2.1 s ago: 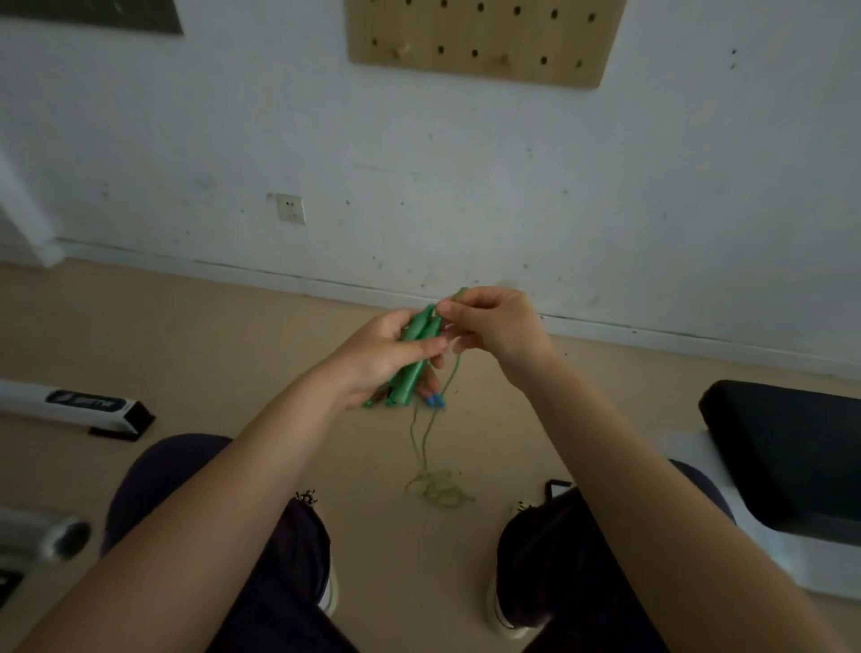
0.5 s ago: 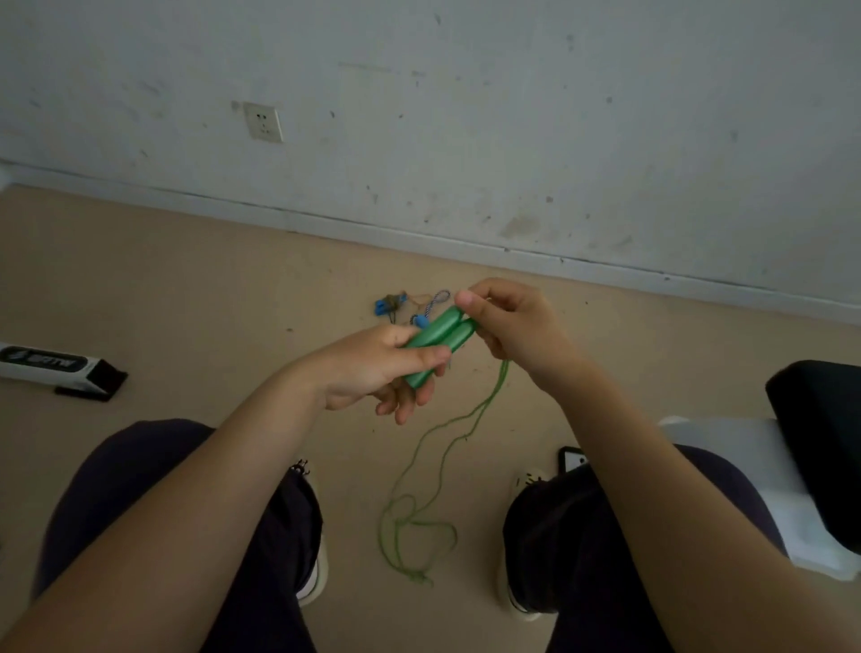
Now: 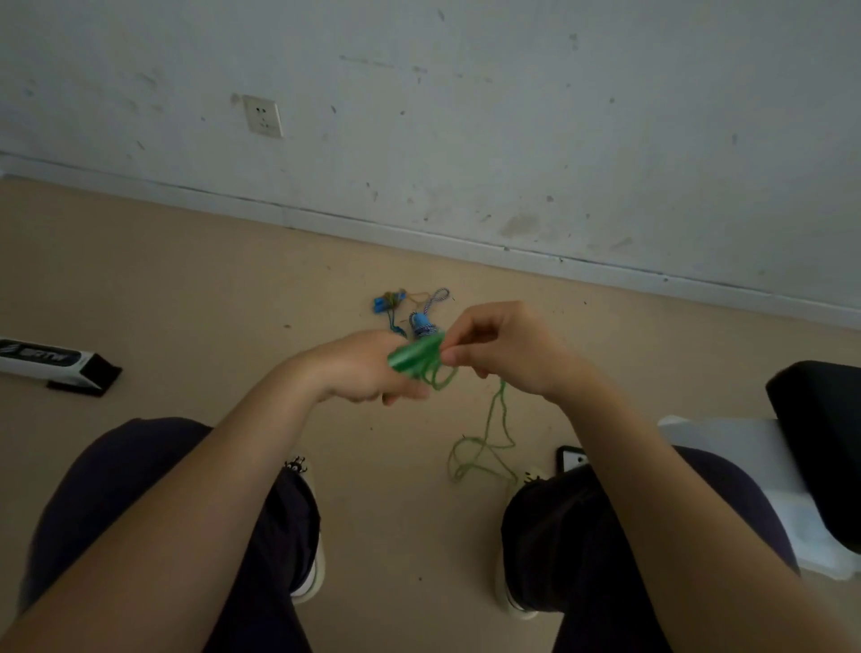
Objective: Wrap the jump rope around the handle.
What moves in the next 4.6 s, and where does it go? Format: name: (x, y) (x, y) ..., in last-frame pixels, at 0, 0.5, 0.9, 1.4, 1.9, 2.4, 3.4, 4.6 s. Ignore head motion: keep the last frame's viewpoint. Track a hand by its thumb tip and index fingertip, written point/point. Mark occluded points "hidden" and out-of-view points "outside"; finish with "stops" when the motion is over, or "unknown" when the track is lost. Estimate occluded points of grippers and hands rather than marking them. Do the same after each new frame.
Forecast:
green jump rope: (420, 358) (442, 355) (395, 255) (408, 293) (458, 369) (446, 355) (436, 306) (453, 353)
left hand: (432, 391)/(419, 379) (451, 345)/(449, 357) (385, 262)/(398, 270) (406, 296)/(395, 296) (467, 379)/(467, 369) (453, 367)/(454, 353) (436, 309)/(436, 299) (465, 363)/(463, 353)
right hand: (441, 356)/(447, 352) (442, 325)/(446, 323) (448, 320)/(435, 331) (440, 332)/(443, 351) (442, 322)/(446, 342) (439, 317)/(440, 327) (445, 302)/(427, 323) (441, 316)/(454, 339)

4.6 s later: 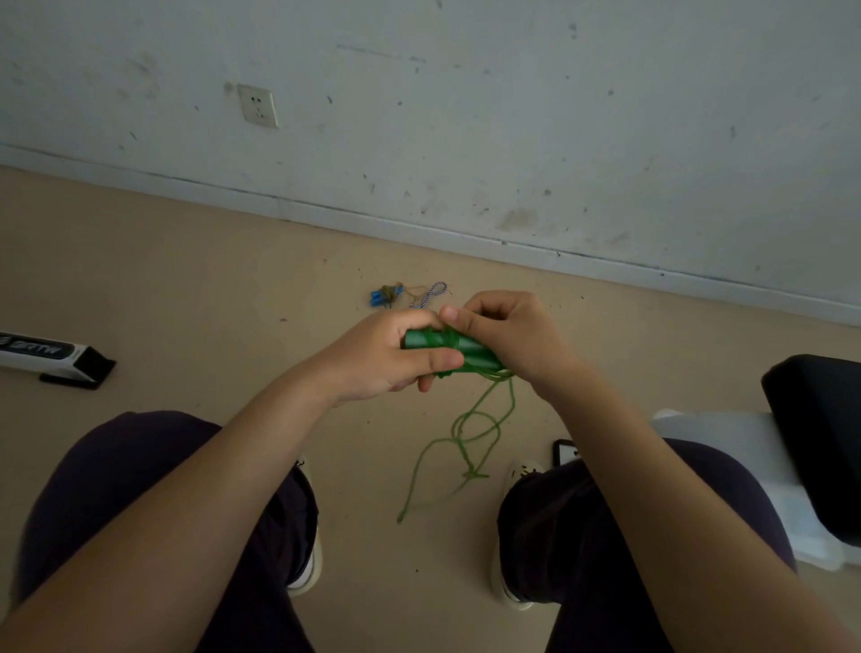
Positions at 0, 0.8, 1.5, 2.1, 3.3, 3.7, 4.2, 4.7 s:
green jump rope: (451, 346) (409, 264) (442, 354) (401, 284) (446, 335) (390, 280) (395, 303) (295, 260)
left hand: (463, 356)/(461, 347) (401, 266)/(394, 269) (442, 365)/(435, 344) (387, 280)/(376, 293) (439, 339)/(444, 296) (404, 283)/(391, 284) (416, 316)/(410, 311) (329, 263)/(319, 274)
right hand: (439, 309)/(452, 332) (432, 308)/(425, 324) (435, 323)/(453, 327) (465, 316)/(469, 329) (466, 316)/(473, 313) (450, 330)/(445, 333) (453, 324)/(426, 314) (504, 314)/(501, 307)

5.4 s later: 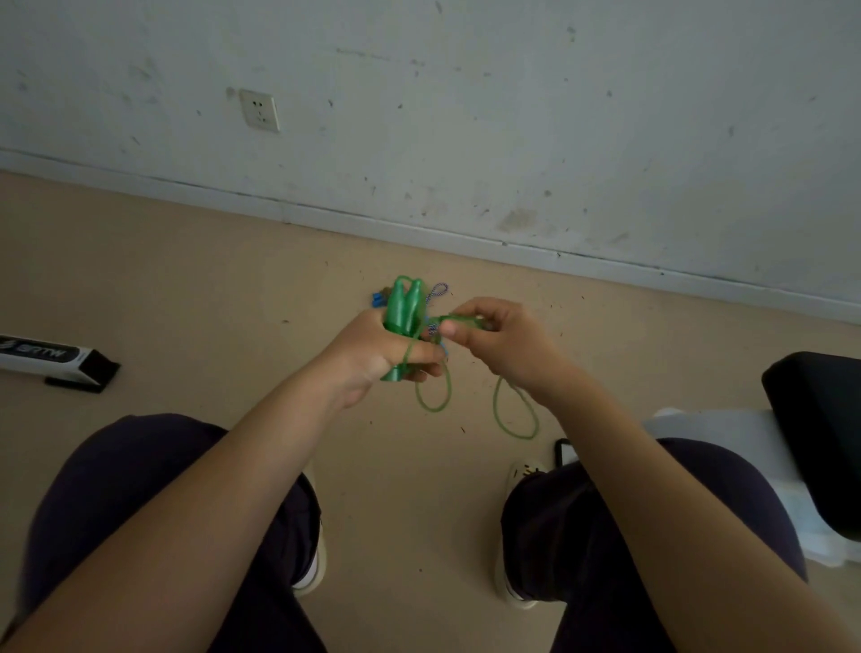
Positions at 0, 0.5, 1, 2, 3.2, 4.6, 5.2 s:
green jump rope: (402, 324) (288, 264) (394, 305) (393, 313) (464, 395) (455, 381) (455, 399)
left hand: (447, 359)/(438, 344) (338, 272)/(319, 274) (439, 320)/(426, 321) (431, 340)/(423, 331) (484, 413)/(450, 407) (466, 380)/(454, 386) (477, 381)/(467, 395)
right hand: (438, 323)/(448, 329) (513, 313)/(512, 302) (410, 377)/(400, 335) (462, 335)/(460, 351) (429, 339)/(442, 348) (456, 325)/(465, 330) (433, 341)/(448, 350)

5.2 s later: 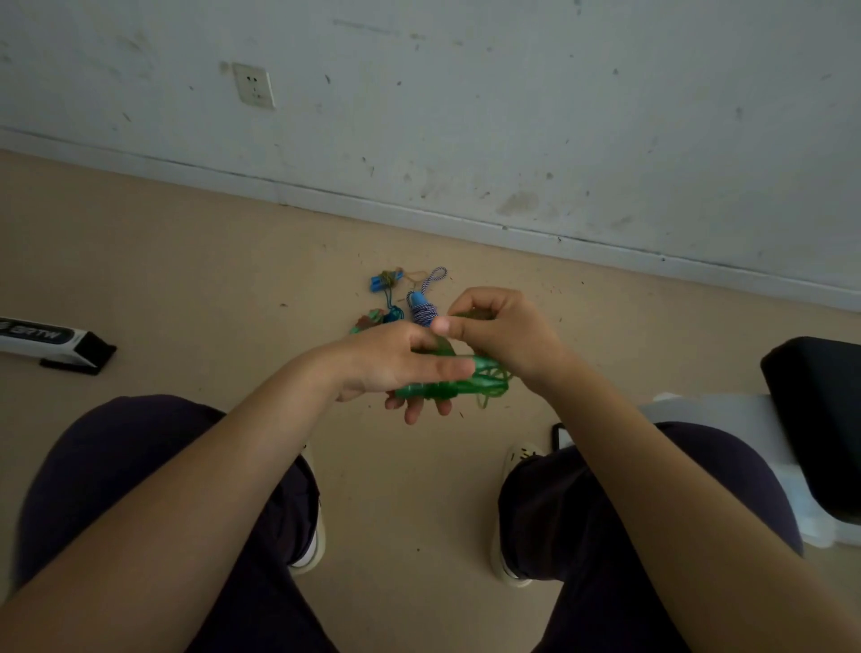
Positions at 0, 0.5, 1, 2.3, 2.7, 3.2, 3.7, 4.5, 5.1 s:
green jump rope: (455, 381) (420, 282) (364, 251) (407, 279) (399, 279) (411, 288) (376, 273) (376, 266) (381, 264)
left hand: (477, 362)/(466, 377) (432, 287)/(432, 286) (380, 247)/(380, 248) (428, 281)/(421, 279) (418, 280)/(416, 283) (431, 290)/(423, 294) (402, 273)/(387, 277) (401, 263)/(387, 265) (401, 262)/(391, 263)
right hand: (433, 322)/(447, 332) (446, 315)/(431, 316) (467, 292)/(460, 317) (425, 330)/(440, 316) (448, 309)/(447, 318) (444, 306)/(466, 340) (465, 312)/(457, 328) (455, 319)/(452, 334) (440, 336)/(435, 328)

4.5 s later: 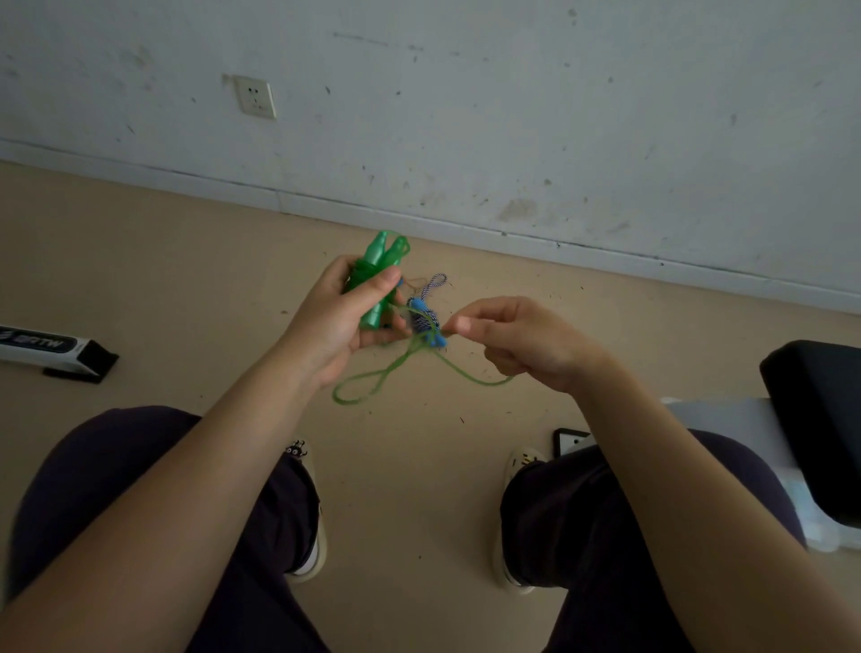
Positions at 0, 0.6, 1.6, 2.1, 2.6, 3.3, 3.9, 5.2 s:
green jump rope: (375, 273) (380, 271) (347, 264) (370, 280) (386, 450) (372, 447) (407, 446) (403, 419)
left hand: (399, 270)/(386, 273) (399, 270)/(390, 271) (373, 254)/(352, 260) (394, 292)/(368, 278) (457, 344)/(452, 333) (430, 326)/(428, 301) (443, 327)/(435, 319) (383, 273)/(372, 283)
right hand: (454, 325)/(450, 340) (439, 343)/(434, 334) (469, 317)/(483, 315) (486, 292)/(494, 319) (445, 300)/(444, 353) (449, 311)/(440, 329) (450, 303)/(457, 332) (493, 284)/(492, 295)

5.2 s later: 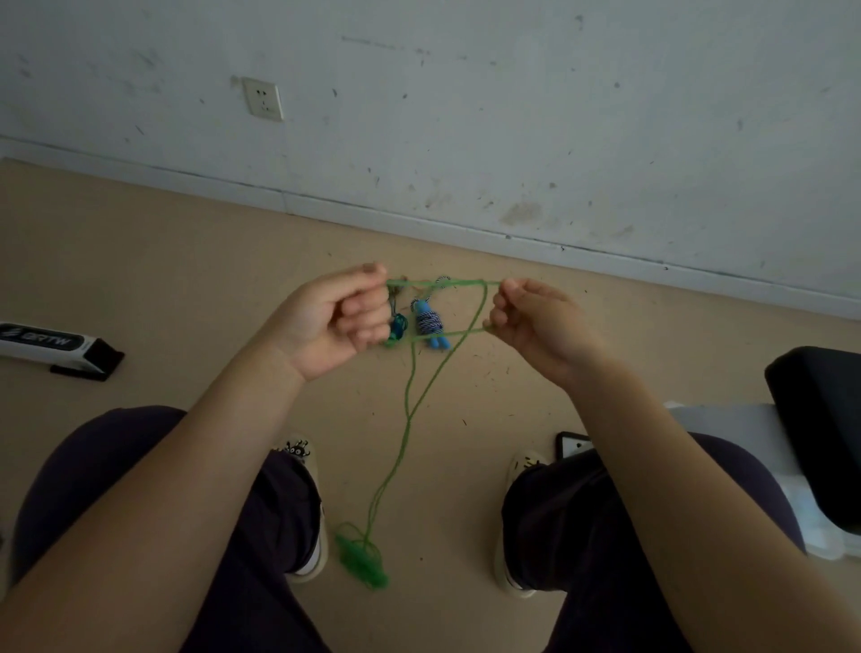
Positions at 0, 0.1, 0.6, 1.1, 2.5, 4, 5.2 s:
green jump rope: (408, 420) (425, 430) (407, 408) (425, 430) (427, 385) (407, 368) (395, 424)
left hand: (390, 276)/(379, 285) (418, 309)/(413, 330) (396, 283)/(406, 328) (438, 352)/(425, 370) (361, 280)/(374, 291) (376, 275)/(372, 283) (411, 319)/(423, 316)
right hand: (499, 287)/(498, 298) (501, 284)/(501, 291) (487, 303)/(475, 313) (445, 339)/(448, 356) (528, 284)/(513, 296) (517, 285)/(505, 301) (435, 330)/(422, 343)

